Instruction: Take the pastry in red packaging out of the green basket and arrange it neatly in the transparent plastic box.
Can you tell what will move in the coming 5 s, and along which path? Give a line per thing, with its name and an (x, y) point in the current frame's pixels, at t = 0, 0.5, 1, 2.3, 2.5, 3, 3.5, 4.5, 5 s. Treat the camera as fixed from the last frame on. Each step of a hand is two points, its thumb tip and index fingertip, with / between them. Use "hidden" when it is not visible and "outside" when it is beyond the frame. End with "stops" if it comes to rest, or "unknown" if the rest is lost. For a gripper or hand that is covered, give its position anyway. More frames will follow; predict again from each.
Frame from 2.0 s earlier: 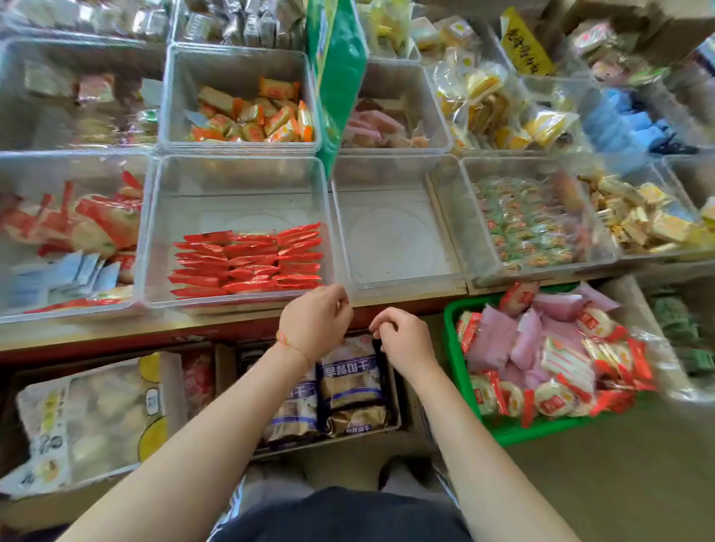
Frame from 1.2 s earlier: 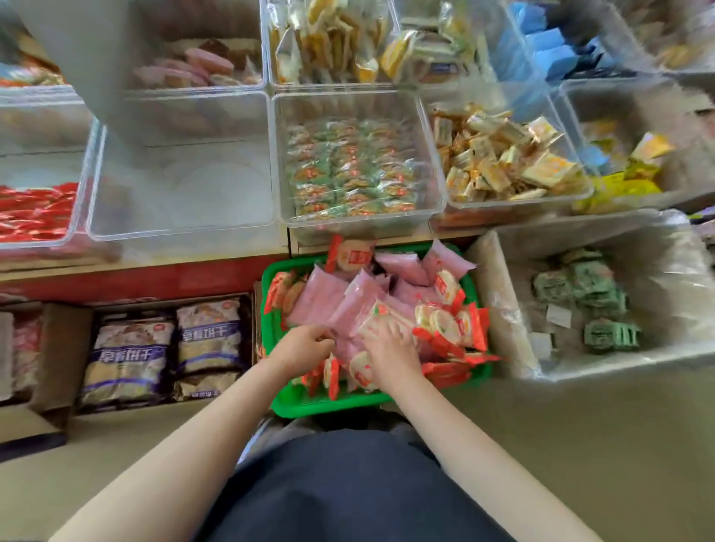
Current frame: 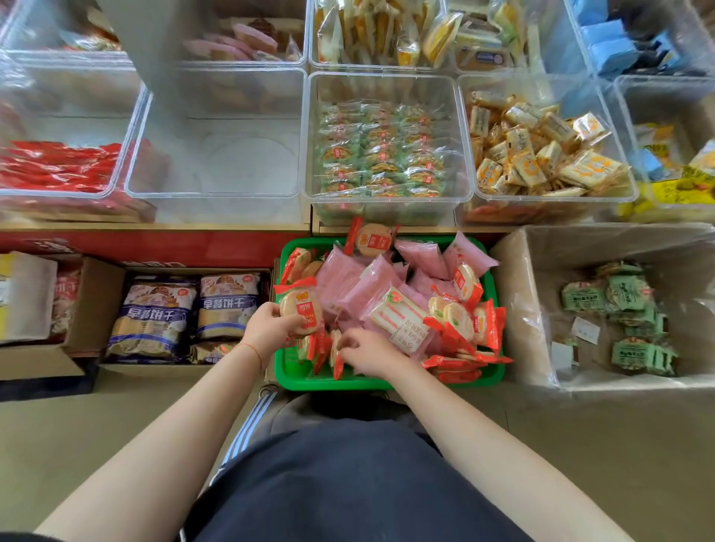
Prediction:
round pastry in red wrapper: (299, 308) (310, 302) (302, 287) outside outside outside (15, 134) hidden hidden
round pastry in red wrapper: (340, 353) (359, 323) (356, 280) outside outside (39, 147) (14, 115) (61, 154) (43, 142)
left hand: (304, 317)/(293, 313) (309, 310)/(309, 305) (301, 297)/(300, 284) outside outside outside outside/(18, 139) outside outside
right hand: (344, 350)/(337, 347) (367, 314)/(372, 322) (364, 283)/(363, 278) outside outside (42, 148)/(31, 143) (21, 117)/(9, 72) (44, 128)/(64, 150) (26, 116)/(46, 124)

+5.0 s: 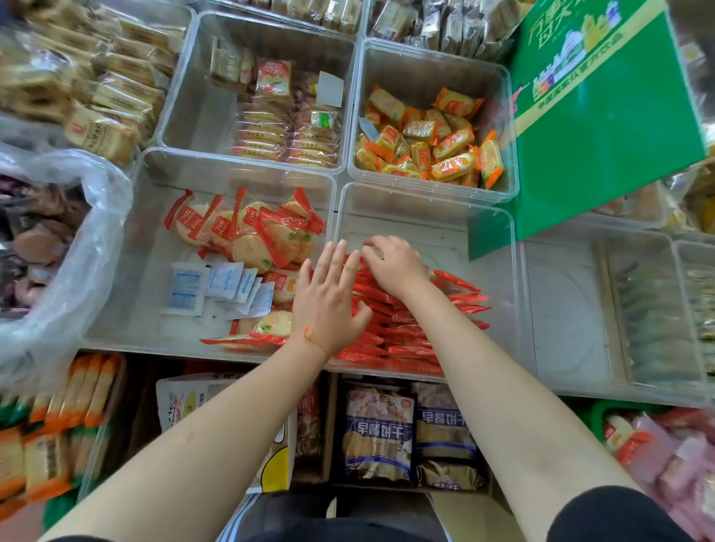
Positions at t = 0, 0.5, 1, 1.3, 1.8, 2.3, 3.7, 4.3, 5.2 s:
round pastry in red wrapper: (628, 518) (628, 518) (628, 518) (630, 521) (629, 517) (661, 532) (657, 523) (487, 523) (391, 299)
round pastry in red wrapper: hidden hidden hidden hidden hidden outside (677, 502) (521, 504) (492, 300)
left hand: (360, 302)/(351, 252) (467, 368)/(449, 371) (652, 521)/(642, 514) outside outside outside/(668, 517) outside/(691, 518) (531, 538)/(515, 499) (406, 321)/(399, 308)
right hand: (367, 248)/(365, 247) (486, 362)/(472, 365) (666, 502)/(651, 501) outside/(633, 518) outside outside outside (582, 493)/(581, 515) (501, 316)/(519, 306)

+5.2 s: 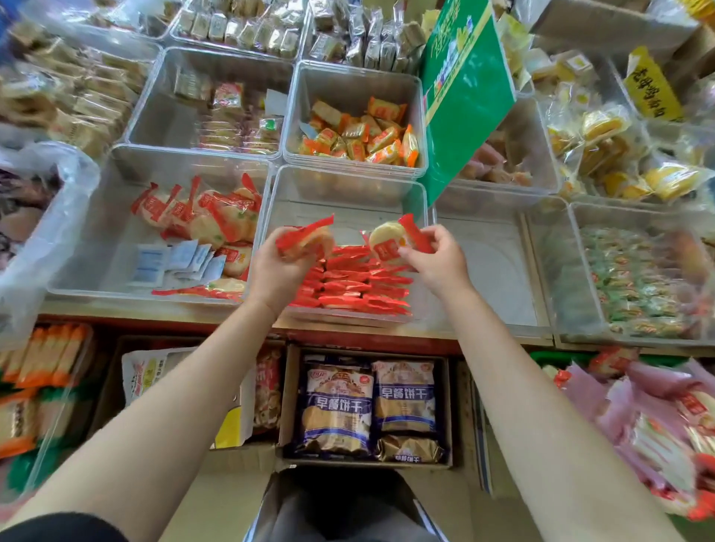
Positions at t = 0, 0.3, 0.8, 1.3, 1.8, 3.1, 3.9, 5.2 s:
round pastry in red wrapper: (306, 241) (309, 247) (313, 244) (354, 205) (339, 237) (346, 238) stops
round pastry in red wrapper: (393, 240) (358, 223) (306, 227) stops
round pastry in red wrapper: (563, 470) (563, 470) (563, 470) (563, 470) (563, 470) (563, 470) (581, 471) (571, 423)
left hand: (316, 255)/(308, 242) (303, 257)/(296, 247) (296, 257)/(295, 243) (301, 263)/(295, 270) (300, 264)/(293, 275) (543, 429)/(538, 432) (574, 469)/(578, 471) (578, 430)/(561, 417)
right hand: (398, 249)/(411, 240) (374, 221)/(362, 213) (343, 241)/(331, 212) (361, 209)/(361, 204) (352, 239)/(336, 232) (590, 447)/(582, 451) (597, 470)/(581, 464) (658, 422)/(648, 394)

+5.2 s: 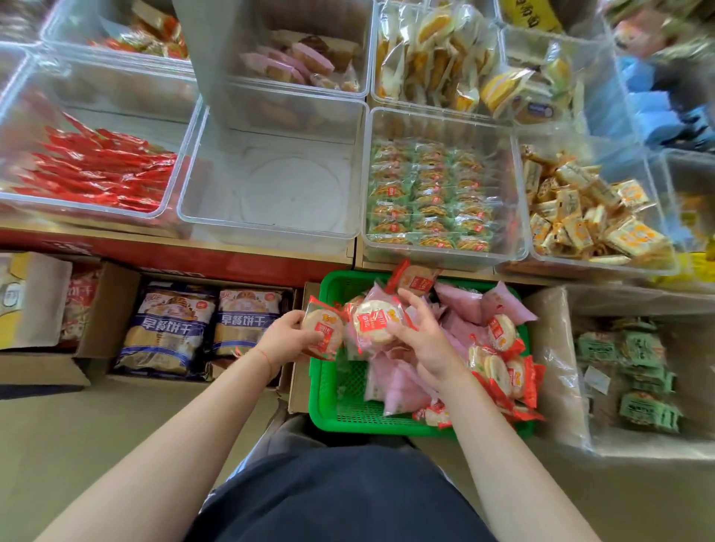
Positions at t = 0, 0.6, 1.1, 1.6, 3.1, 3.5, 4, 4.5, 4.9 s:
round pastry in red wrapper: (323, 330) (255, 322) (12, 224) (78, 138) (127, 137) stops
round pastry in red wrapper: (377, 321) (286, 337) (55, 261) (108, 153) (137, 109) (163, 140) (165, 146) (162, 152) (151, 142)
left hand: (322, 335)/(317, 324) (250, 324)/(254, 313) outside (22, 135)/(17, 131) (51, 161)/(53, 157) (55, 166)/(57, 158) stops
right hand: (385, 323)/(393, 299) (281, 334)/(289, 323) (31, 246)/(51, 250) (89, 141)/(103, 142) (131, 108)/(133, 104) (167, 128)/(168, 124) (147, 147)/(167, 136) (123, 117)/(172, 142) (123, 124)/(153, 131)

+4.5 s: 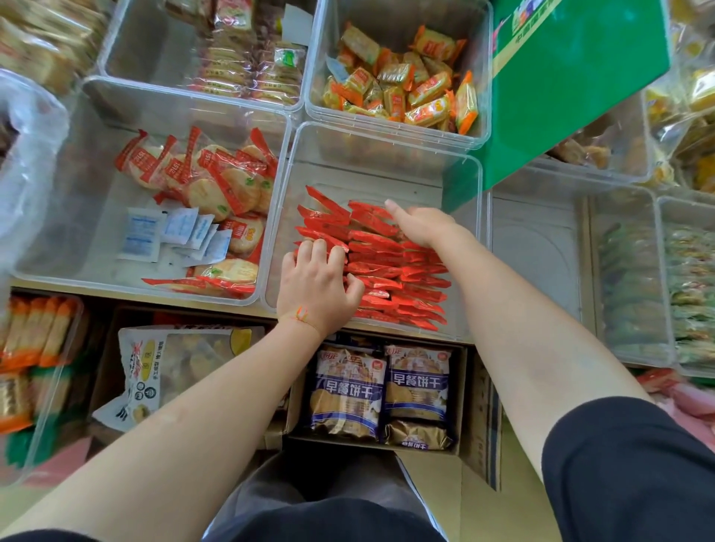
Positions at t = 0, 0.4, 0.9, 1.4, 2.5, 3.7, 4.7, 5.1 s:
round pastry in red wrapper: (403, 229) (409, 226) (426, 232) (426, 232) (426, 232) (426, 232) hidden hidden
round pastry in red wrapper: hidden hidden hidden hidden outside (340, 397) (324, 221) (325, 233)
round pastry in red wrapper: hidden hidden hidden hidden outside (399, 428) (414, 275) (384, 174)
left hand: (346, 275)/(334, 264) (347, 273)/(335, 264) (437, 314)/(429, 295) (627, 467)/(612, 467) outside (349, 424)/(341, 395) (292, 231)/(294, 228) (292, 240)/(306, 219)
right hand: (389, 201)/(407, 214) (401, 214)/(411, 213) (473, 373)/(461, 375) (678, 469)/(676, 477) outside (409, 424)/(395, 397) (424, 268)/(421, 266) (389, 182)/(388, 172)

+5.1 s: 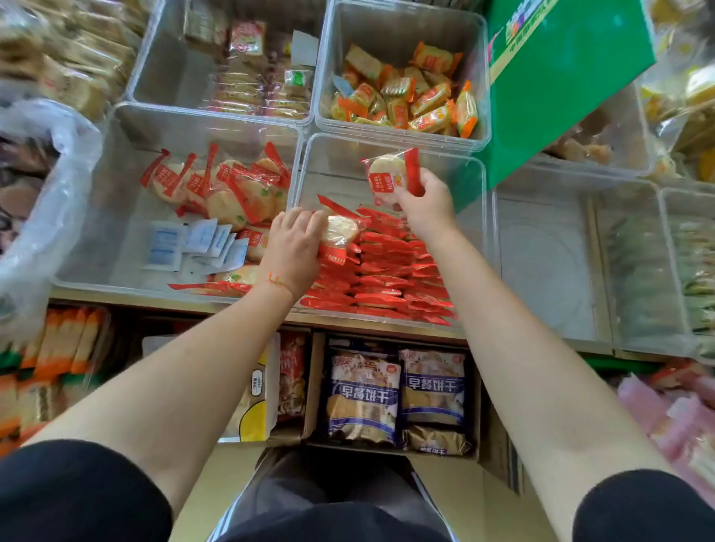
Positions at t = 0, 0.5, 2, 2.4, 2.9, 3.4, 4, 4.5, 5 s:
round pastry in red wrapper: (337, 235) (338, 239) (334, 195) (329, 187) (324, 201) (336, 199) (336, 199) (336, 199) hidden
round pastry in red wrapper: (392, 177) (334, 205) (337, 210) (337, 210) (337, 210) (337, 210) (337, 210) hidden hidden
left hand: (306, 243)/(319, 222) (309, 243)/(320, 223) (334, 246)/(313, 203) (332, 247)/(312, 204) (331, 247)/(311, 204) (334, 246)/(313, 203) (481, 336)/(470, 336) (643, 459)/(628, 450) (641, 429)/(626, 408)
right hand: (397, 184)/(396, 175) (344, 204)/(336, 200) (350, 199)/(340, 192) (327, 189)/(329, 187) (310, 187)/(324, 206) (346, 190)/(349, 192) (500, 344)/(488, 347) (692, 453)/(677, 449) (697, 425)/(685, 408)

